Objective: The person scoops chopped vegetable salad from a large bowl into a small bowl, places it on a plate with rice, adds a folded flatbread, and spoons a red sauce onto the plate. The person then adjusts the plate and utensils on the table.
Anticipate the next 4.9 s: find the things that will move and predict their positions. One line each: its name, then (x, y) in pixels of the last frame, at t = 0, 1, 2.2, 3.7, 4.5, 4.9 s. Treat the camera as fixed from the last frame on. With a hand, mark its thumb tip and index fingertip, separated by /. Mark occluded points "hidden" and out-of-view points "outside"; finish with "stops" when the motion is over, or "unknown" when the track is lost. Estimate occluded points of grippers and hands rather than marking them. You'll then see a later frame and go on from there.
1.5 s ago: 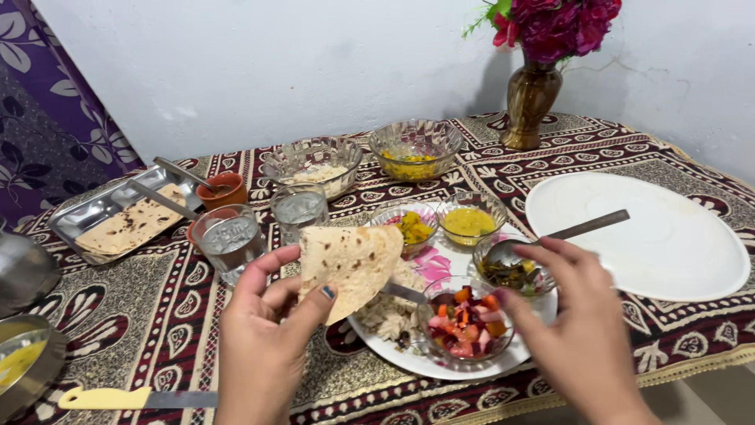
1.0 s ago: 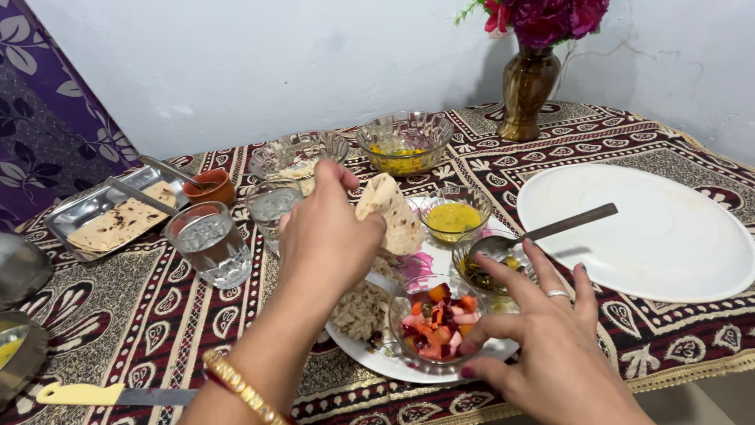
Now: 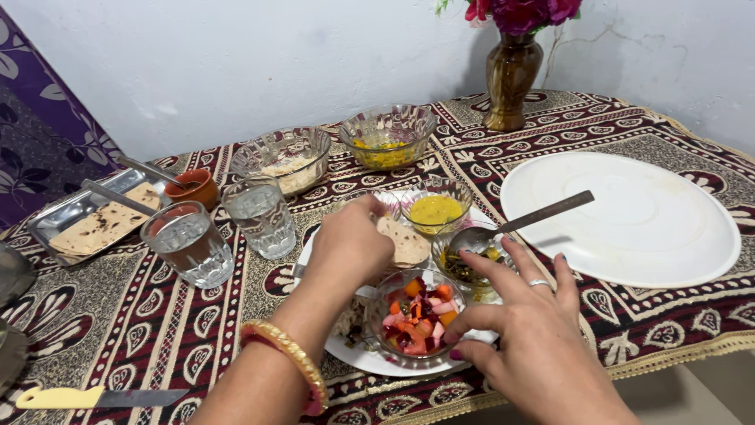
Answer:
left hand: (373, 245)/(377, 213) (374, 245)/(379, 235) (238, 285)/(227, 264) (105, 321)/(180, 284) (251, 313)/(263, 296) (304, 307)/(312, 301)
right hand: (462, 349)/(456, 339) (463, 351)/(456, 342) (469, 296)/(460, 258) (120, 400)/(163, 322) (519, 268)/(538, 232) (532, 339)/(536, 351)

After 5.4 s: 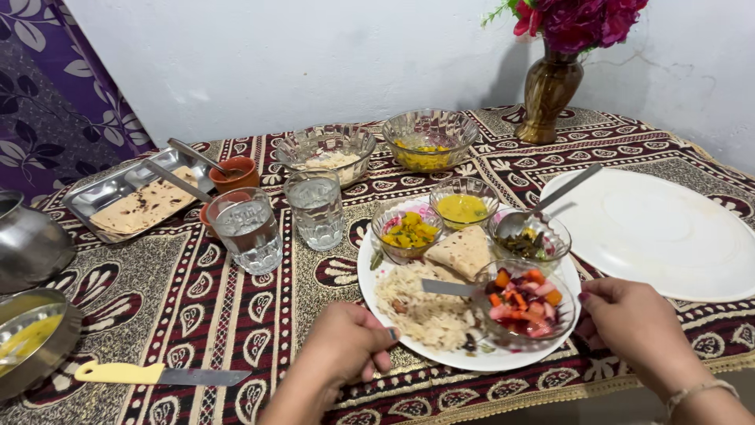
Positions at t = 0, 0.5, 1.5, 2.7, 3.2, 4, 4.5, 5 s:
clay pot of salt: (211, 218) (211, 218) (211, 218) (198, 211) (179, 302) (272, 296) (165, 300) (135, 311)
left hand: (394, 334)/(388, 344) (356, 279)/(351, 269) (336, 296)/(331, 294) (199, 232)/(190, 222) (168, 336)/(153, 322) (263, 328)/(252, 305) (151, 333)/(133, 320) (121, 346)/(104, 332)
right hand: (585, 298)/(579, 296) (574, 336)/(585, 307) (606, 271)/(614, 233) (363, 340)/(341, 305) (366, 364)/(349, 322) (347, 404)/(320, 373) (323, 382)/(305, 346) (317, 373)/(301, 342)

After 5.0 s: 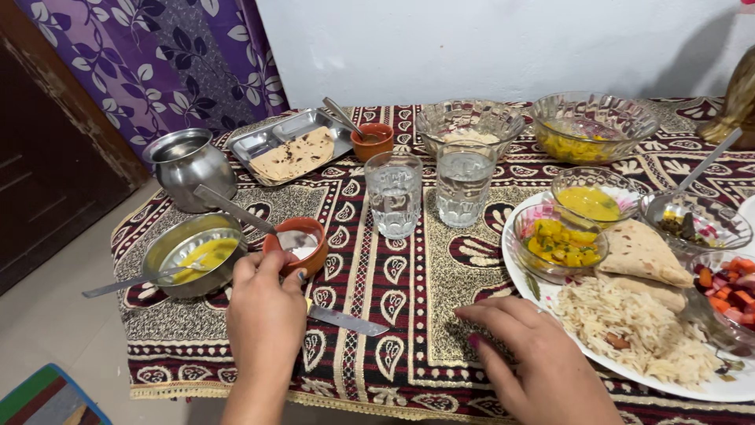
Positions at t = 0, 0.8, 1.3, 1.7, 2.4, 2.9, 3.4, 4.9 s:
clay pot of red sauce: (373, 142) (373, 142) (373, 142) (373, 142) (373, 142) (374, 134) (373, 133) (459, 284)
left hand: (296, 274)/(284, 259) (409, 269)/(454, 259) (554, 359)/(509, 256) (398, 276)/(389, 250) (352, 132)/(349, 122) (365, 155)/(365, 137) (369, 143)/(358, 141) (441, 317)/(406, 272)
right hand: (478, 346)/(462, 311) (447, 361)/(432, 305) (553, 284)/(487, 262) (541, 288)/(526, 250) (546, 267)/(537, 240) (521, 286)/(518, 264) (517, 289)/(517, 262) (479, 351)/(505, 283)

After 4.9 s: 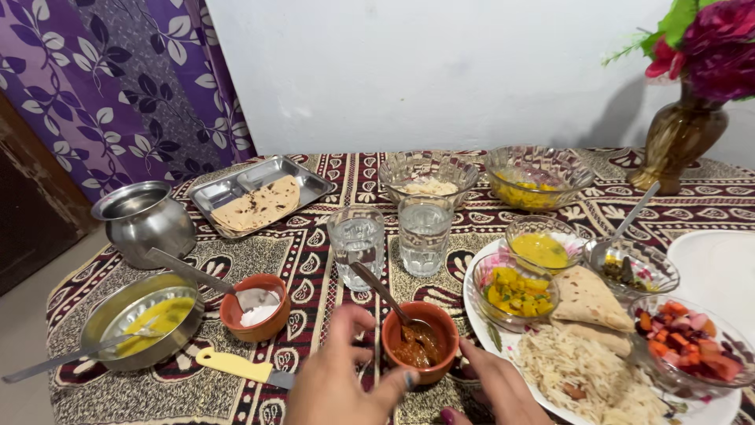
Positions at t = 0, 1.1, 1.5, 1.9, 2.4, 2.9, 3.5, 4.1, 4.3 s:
steel sauce spoon: (383, 296) (405, 328) (386, 327) (387, 335) (367, 325) (383, 308) (469, 316) (493, 324) (495, 324)
left hand: (402, 381)/(366, 334) (397, 307)/(393, 302) (386, 308)/(383, 310) (369, 306)/(373, 311) (340, 299)/(352, 310) (349, 286)/(362, 294) (459, 298)/(451, 295) (490, 315)/(481, 308) (492, 315)/(480, 305)
right hand: (444, 410)/(465, 336) (440, 391)/(469, 330) (438, 393)/(464, 330) (441, 397)/(465, 332) (446, 399)/(471, 334) outside/(468, 358) outside outside outside

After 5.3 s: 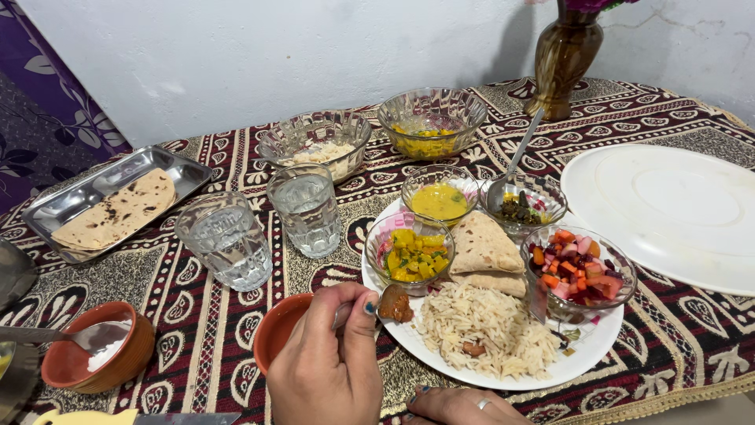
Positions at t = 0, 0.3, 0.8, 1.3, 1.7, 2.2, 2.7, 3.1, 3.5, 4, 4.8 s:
steel sauce spoon: (374, 307) (375, 306) (378, 304) (389, 299) (393, 300) (392, 300) (387, 300) (349, 298) (276, 309) (212, 343) (235, 354)
left hand: (364, 299)/(358, 294) (365, 301)/(356, 291) (370, 300)/(362, 297) (386, 305)/(374, 298) (397, 312)/(382, 299) (395, 309)/(381, 299) (389, 307)/(373, 298) (336, 299)/(331, 290) (251, 309)/(253, 297) (186, 340)/(192, 330) (256, 361)/(240, 358)
right hand: outside/(420, 409) outside/(423, 404) outside/(419, 417) outside/(416, 416) outside/(420, 418) outside/(420, 413) outside/(418, 408) outside/(403, 415) (422, 420)/(385, 375) outside/(375, 333) (362, 417)/(377, 325)

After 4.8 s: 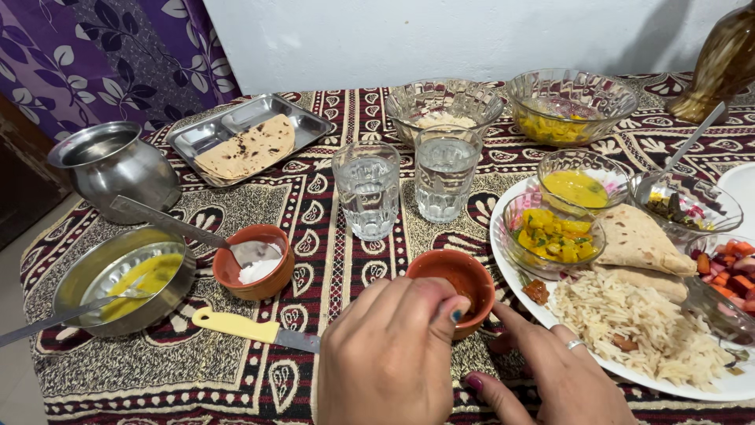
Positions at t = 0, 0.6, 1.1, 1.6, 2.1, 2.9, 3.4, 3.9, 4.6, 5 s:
steel sauce spoon: (424, 291) (451, 302) (437, 294) (448, 298) (430, 291) (406, 292) (394, 297) (384, 289) (404, 292) (388, 277)
left hand: (458, 302)/(439, 295) (453, 291)/(439, 278) (451, 286)/(437, 280) (446, 286)/(436, 285) (420, 274)/(419, 275) (383, 264)/(389, 271) (374, 267)/(373, 277) (356, 259)/(361, 274) (380, 266)/(386, 269) (358, 255)/(361, 261)

